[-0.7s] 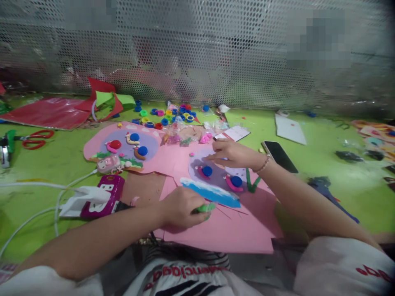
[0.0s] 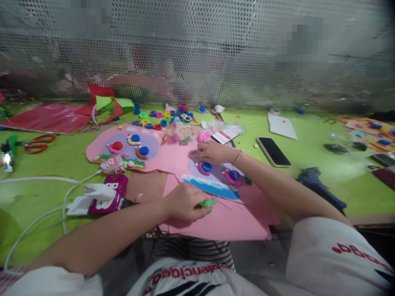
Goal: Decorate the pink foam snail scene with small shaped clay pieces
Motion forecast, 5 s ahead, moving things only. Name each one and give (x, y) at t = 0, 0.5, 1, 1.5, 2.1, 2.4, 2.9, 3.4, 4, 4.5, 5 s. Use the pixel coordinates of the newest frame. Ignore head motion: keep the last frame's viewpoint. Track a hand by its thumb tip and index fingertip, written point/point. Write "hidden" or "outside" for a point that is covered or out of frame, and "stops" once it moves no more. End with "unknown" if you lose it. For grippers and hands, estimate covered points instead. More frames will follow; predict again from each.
green clay in clear plastic bag: (209, 203) (208, 203) (207, 197) (209, 195) (215, 205) (212, 200) (215, 195) (213, 191) (212, 191) (213, 193) (210, 198)
left hand: (211, 208)/(198, 207) (211, 207)/(198, 207) (207, 195)/(194, 201) (212, 197)/(200, 199) (215, 216)/(210, 207) (205, 206)/(205, 208) (207, 198)/(207, 204) (207, 194)/(200, 200) (208, 194)/(201, 200) (208, 194)/(201, 201) (207, 195)/(201, 203)
right hand: (199, 158)/(188, 157) (199, 158)/(189, 157) (198, 160)/(190, 158) (217, 200)/(209, 191) (227, 201)/(217, 198) (228, 201)/(221, 198) (228, 199)/(225, 190) (226, 188)/(224, 187) (222, 189)/(222, 184) (224, 193)/(224, 189) (223, 209)/(213, 203)

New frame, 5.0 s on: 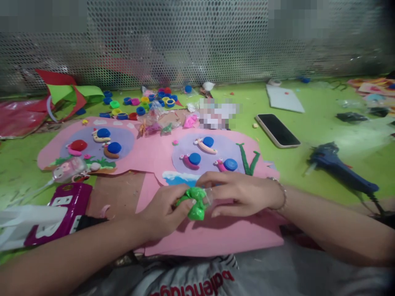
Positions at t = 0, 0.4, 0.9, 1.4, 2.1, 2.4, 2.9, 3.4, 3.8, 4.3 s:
green clay in clear plastic bag: (197, 202) (200, 202) (198, 201) (200, 204) (197, 192) (197, 192) (198, 193) (198, 197) (196, 191) (201, 199)
left hand: (192, 198)/(186, 209) (191, 199)/(187, 210) (192, 199)/(187, 209) (193, 201)/(193, 207) (191, 190)/(186, 201) (190, 188)/(187, 199) (191, 187)/(192, 196) (192, 191)/(185, 204) (190, 183)/(189, 196) (192, 191)/(187, 203)
right hand: (214, 217)/(201, 208) (218, 206)/(213, 197) (215, 212)/(204, 201) (222, 209)/(212, 201) (212, 206)/(202, 196) (215, 198)/(204, 182) (212, 202)/(196, 183) (210, 213)/(198, 199) (212, 202)/(198, 182) (210, 207)/(202, 201)

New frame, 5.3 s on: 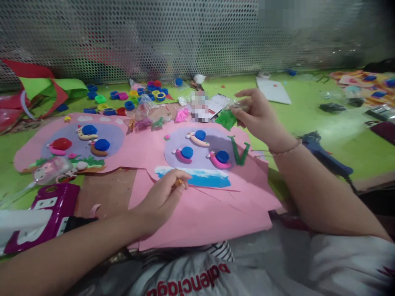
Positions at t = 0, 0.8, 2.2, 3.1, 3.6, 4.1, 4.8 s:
green clay in clear plastic bag: (226, 118) (237, 121) hidden (238, 123) stops
orange-brown clay lump: (181, 182) (179, 189) hidden (191, 197) (190, 202) (189, 197) (189, 196)
left hand: (182, 185)/(189, 180) (191, 192)/(183, 196) (194, 201)/(200, 205) (196, 201)/(192, 198) (202, 215)/(194, 201) (197, 202)/(198, 206) (196, 203)/(191, 208)
right hand: (231, 111)/(232, 98) (243, 116)/(246, 106) unknown

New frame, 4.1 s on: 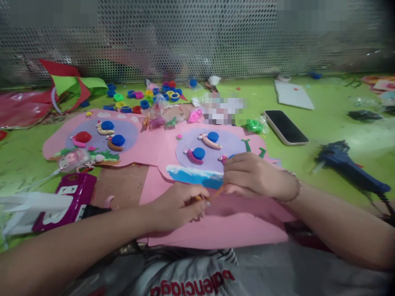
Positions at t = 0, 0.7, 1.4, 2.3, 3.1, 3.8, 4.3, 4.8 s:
left hand: (208, 204)/(208, 208) (206, 205)/(201, 209) (205, 203)/(214, 205) (206, 207)/(210, 213) (204, 206)/(212, 210) (211, 215)/(214, 216) (210, 215)/(214, 216) (204, 208)/(212, 203)
right hand: (224, 194)/(228, 188) (213, 200)/(208, 198) (218, 155)/(215, 157) (214, 152)/(212, 153) (222, 156)/(199, 144) (217, 166)/(198, 148) (215, 165)/(197, 147) (207, 156)/(200, 156)

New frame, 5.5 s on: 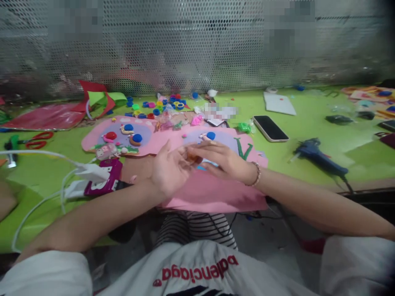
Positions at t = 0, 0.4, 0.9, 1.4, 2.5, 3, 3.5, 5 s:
left hand: (175, 140)/(196, 142) (160, 118)/(192, 108) (159, 123)/(182, 115) (165, 125)/(191, 120) unknown
right hand: (199, 164)/(186, 150) (173, 100)/(170, 84) (157, 118)/(156, 98) (163, 118)/(160, 95) unknown

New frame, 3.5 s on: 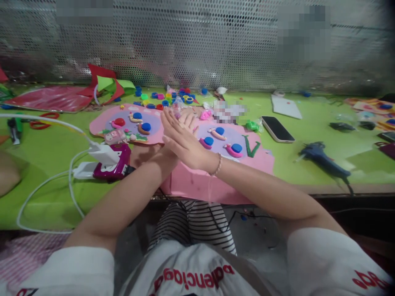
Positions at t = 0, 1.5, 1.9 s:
left hand: (175, 126)/(176, 111) (171, 124)/(178, 106) (166, 112)/(180, 95)
right hand: (163, 137)/(157, 115) (163, 129)/(152, 110) (167, 102)/(166, 87)

